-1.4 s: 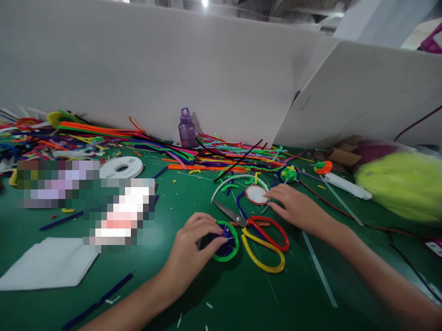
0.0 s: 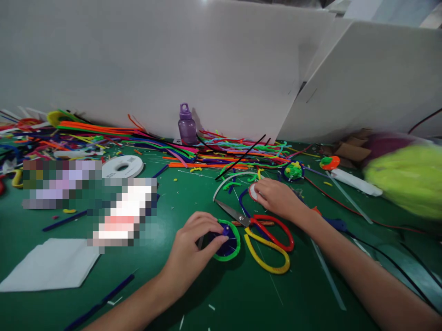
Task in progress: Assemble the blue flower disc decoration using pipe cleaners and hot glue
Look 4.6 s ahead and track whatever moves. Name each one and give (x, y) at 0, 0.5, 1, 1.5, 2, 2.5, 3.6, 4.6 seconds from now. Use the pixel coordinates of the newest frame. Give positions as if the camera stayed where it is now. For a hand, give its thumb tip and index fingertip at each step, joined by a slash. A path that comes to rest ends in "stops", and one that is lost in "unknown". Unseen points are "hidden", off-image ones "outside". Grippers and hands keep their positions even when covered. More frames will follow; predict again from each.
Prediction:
right hand: (256, 193)/(257, 196) (242, 208)/(248, 216) (234, 227)/(230, 230) (236, 226)/(224, 223) (223, 223)/(226, 229) (226, 221)/(223, 223) (224, 226)/(224, 233) (225, 229)/(227, 236)

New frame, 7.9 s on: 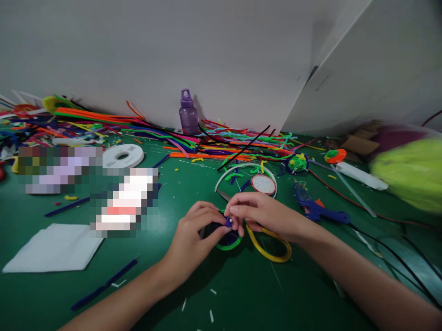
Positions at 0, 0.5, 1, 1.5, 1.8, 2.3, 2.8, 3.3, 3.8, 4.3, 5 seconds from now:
blue flower disc with green rim: (227, 231) (226, 232) (226, 232) (226, 233) (226, 232) (227, 230) (224, 234) (236, 226) (232, 224) stops
left hand: (228, 227)/(230, 225) (228, 227)/(229, 229) (228, 228)/(229, 230) (229, 227)/(231, 228) (229, 227)/(230, 228) (226, 222)/(229, 223) (227, 224)/(224, 224) (224, 223)/(229, 219) (227, 228)/(222, 227) (226, 227)/(223, 224) (221, 222)/(222, 226)
right hand: (229, 212)/(227, 220) (227, 220)/(225, 225) (227, 224)/(227, 227) (226, 222)/(227, 227) (225, 217)/(227, 222) (268, 163)/(266, 166) (222, 225)/(223, 221) (235, 203)/(243, 208) (238, 189)/(234, 199) (236, 213)/(234, 216) (235, 211)/(235, 214)

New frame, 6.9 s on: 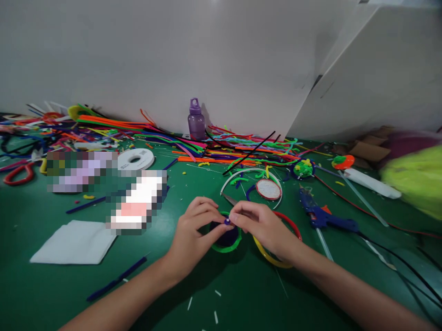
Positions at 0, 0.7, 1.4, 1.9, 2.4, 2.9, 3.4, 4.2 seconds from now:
small white bead: (227, 221) (228, 223) (227, 222) (227, 223) (221, 212) stops
left hand: (231, 225)/(229, 227) (231, 228)/(229, 229) (229, 226)/(226, 230) (230, 227)/(228, 231) (226, 218)/(225, 221) (228, 220)/(221, 224) (229, 221)/(220, 225) (229, 221)/(217, 227)
right hand: (228, 216)/(231, 224) (229, 213)/(232, 227) (230, 224)/(230, 226) (230, 227)/(230, 227) (236, 206)/(237, 212) (235, 214)/(234, 220) (233, 217)/(233, 224) (232, 218)/(233, 225)

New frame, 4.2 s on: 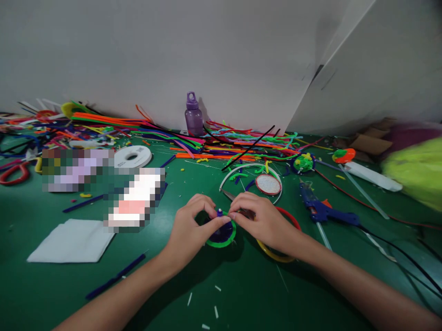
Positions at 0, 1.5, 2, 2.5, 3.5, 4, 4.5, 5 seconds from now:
blue flower disc with green rim: (220, 230) (223, 229) (221, 227) (222, 226) (224, 227) (224, 221) (223, 215) (227, 208)
left hand: (227, 217)/(215, 224) (226, 216)/(224, 220) (227, 219)/(218, 221) (227, 219)/(219, 223) (227, 217)/(221, 221) (221, 209)/(224, 212) (208, 192)/(220, 202) (211, 200)/(217, 209)
right hand: (231, 215)/(231, 221) (233, 210)/(232, 218) (233, 210)/(233, 217) (229, 219)/(223, 221) (236, 210)/(227, 212) (243, 211)/(228, 215) (236, 211)/(236, 212) (239, 207)/(241, 207)

